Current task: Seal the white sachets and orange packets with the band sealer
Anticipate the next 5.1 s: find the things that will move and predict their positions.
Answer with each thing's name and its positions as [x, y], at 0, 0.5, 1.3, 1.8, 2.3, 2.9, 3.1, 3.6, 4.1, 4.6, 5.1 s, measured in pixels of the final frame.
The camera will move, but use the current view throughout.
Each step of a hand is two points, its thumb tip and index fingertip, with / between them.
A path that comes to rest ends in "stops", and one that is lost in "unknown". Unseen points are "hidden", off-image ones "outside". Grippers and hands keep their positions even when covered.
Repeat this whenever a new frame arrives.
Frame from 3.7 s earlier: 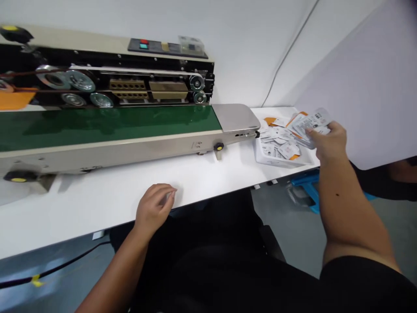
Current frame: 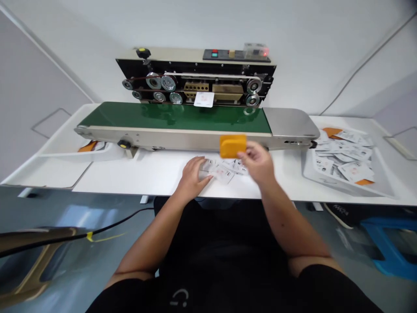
bunch of white and orange sachets: [223, 169] [223, 169] [231, 168] [234, 164] [234, 164] [234, 164] [234, 164] [234, 164] [234, 164] [230, 165] hidden
orange packet: [233, 145] [257, 96] [126, 97] [126, 97] [126, 97] [126, 97] [126, 97] [126, 97] hidden hidden hidden
white sachet: [206, 166] [210, 167] [199, 167] [258, 114] [246, 100] stops
white sachet: [223, 175] [223, 175] [223, 181] [223, 174] [220, 179] [204, 172] [226, 142] [262, 88] [249, 101] stops
white sachet: hidden hidden hidden hidden hidden hidden hidden hidden hidden [238, 171] [249, 170]
left hand: [212, 176]/[208, 162] [208, 173]/[210, 163] [194, 165]/[195, 165] [220, 192]/[221, 168] [213, 186]/[217, 183] [195, 168]/[194, 172] [195, 167]/[193, 167] [193, 167]/[192, 166] [194, 167]/[194, 168] [213, 180]/[214, 169] [219, 187]/[222, 174]
right hand: [240, 151]/[240, 145] [269, 97]/[270, 96] [220, 185]/[216, 173] [263, 124]/[261, 119] [263, 120]/[260, 114] [213, 178]/[208, 175] [235, 150]/[234, 142] [266, 99]/[267, 97] [276, 108]/[277, 101] [238, 179]/[236, 166] [249, 173]/[251, 169]

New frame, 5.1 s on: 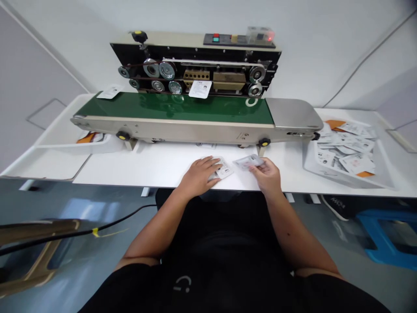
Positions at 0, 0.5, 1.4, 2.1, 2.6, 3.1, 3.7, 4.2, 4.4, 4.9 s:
white sachet: [249, 163] [273, 126] [235, 90] [235, 90] [235, 90] [235, 90] [235, 90] [235, 90] hidden hidden
white sachet: [223, 170] [223, 168] [210, 162] [220, 165] [264, 89] [163, 81] stops
white sachet: hidden hidden hidden [203, 164] [210, 167] [214, 167] [208, 167] [272, 93] [261, 88] [105, 94]
white sachet: hidden hidden hidden hidden hidden hidden hidden [207, 168] [208, 166] [197, 159]
left hand: [219, 179]/[223, 166] [218, 179]/[222, 166] [205, 166]/[207, 162] [212, 175]/[212, 176] [214, 173]/[215, 163] [210, 171]/[217, 164] [205, 169]/[208, 165] [213, 173]/[214, 164] [213, 173]/[214, 162] [193, 157]/[197, 157]
right hand: [250, 165]/[252, 162] [275, 128]/[292, 111] [222, 174]/[221, 161] [227, 167]/[226, 166] [269, 90]/[271, 91] [224, 173]/[221, 158] [217, 175]/[213, 164] [275, 97]/[274, 97] [268, 86]/[269, 90] [227, 170]/[224, 165]

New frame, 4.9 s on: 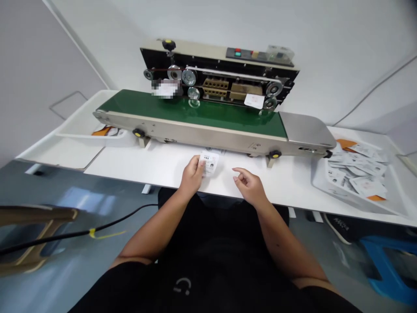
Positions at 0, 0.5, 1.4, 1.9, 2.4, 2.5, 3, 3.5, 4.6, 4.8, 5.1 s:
white sachet: [208, 163] [228, 174] [205, 97] [205, 97] [205, 97] [205, 97] [205, 97] [205, 97] hidden hidden hidden
white sachet: hidden hidden hidden [220, 171] [222, 188] [223, 182] [219, 167] [236, 150] [273, 86] stops
bunch of white and orange sachets: hidden hidden hidden hidden hidden hidden hidden hidden hidden [341, 151] [330, 152]
left hand: [204, 161]/[207, 161] [225, 186]/[226, 173] [226, 185]/[229, 174] [227, 184]/[223, 161] [223, 194]/[237, 188] [221, 184]/[232, 180] [214, 170]/[209, 168] [219, 181]/[219, 175] [218, 178]/[222, 175] stops
right hand: [236, 177]/[233, 171] [232, 175]/[230, 174] [247, 145]/[242, 141] [226, 182]/[215, 176] [240, 174]/[237, 171] [240, 175]/[237, 172] [224, 182]/[222, 177] [239, 156]/[246, 149] [369, 140]/[379, 129] [345, 163]/[343, 140] [327, 161]/[321, 145]

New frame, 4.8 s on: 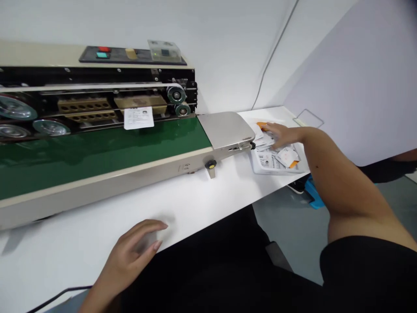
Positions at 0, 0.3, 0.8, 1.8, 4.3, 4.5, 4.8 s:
bunch of white and orange sachets: [265, 136] [258, 140] [267, 133] [177, 215] [170, 208] [173, 207] [173, 199]
left hand: [159, 238]/[164, 228] [161, 234]/[164, 226] [164, 233]/[165, 227] [133, 233]/[135, 220] outside unknown
right hand: [271, 146]/[263, 126] [259, 148]/[250, 135] [268, 138]/[261, 132] [184, 228]/[169, 234] [173, 235]/[153, 214] [172, 233]/[155, 212] [179, 214]/[158, 210]

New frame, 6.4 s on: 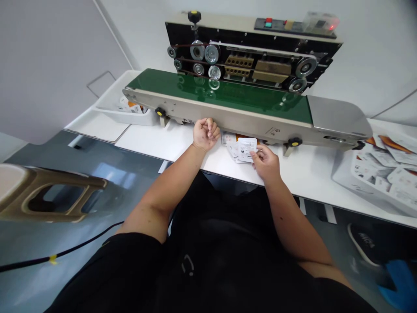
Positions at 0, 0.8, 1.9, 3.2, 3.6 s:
bunch of white and orange sachets: [235, 147] [235, 147] [245, 147] [252, 141] [242, 145]
white sachet: [247, 149] [241, 142] [297, 81] [232, 67] [232, 67]
white sachet: hidden hidden [240, 145] [244, 149] [264, 142]
left hand: [206, 116]/[206, 130] [237, 142]/[240, 140] [241, 156]/[244, 135] [248, 152]/[247, 151] [236, 140]/[236, 136]
right hand: [251, 153]/[251, 150] [253, 147]/[250, 145] [311, 77]/[323, 74] [248, 153]/[243, 150] [263, 146]/[261, 144]

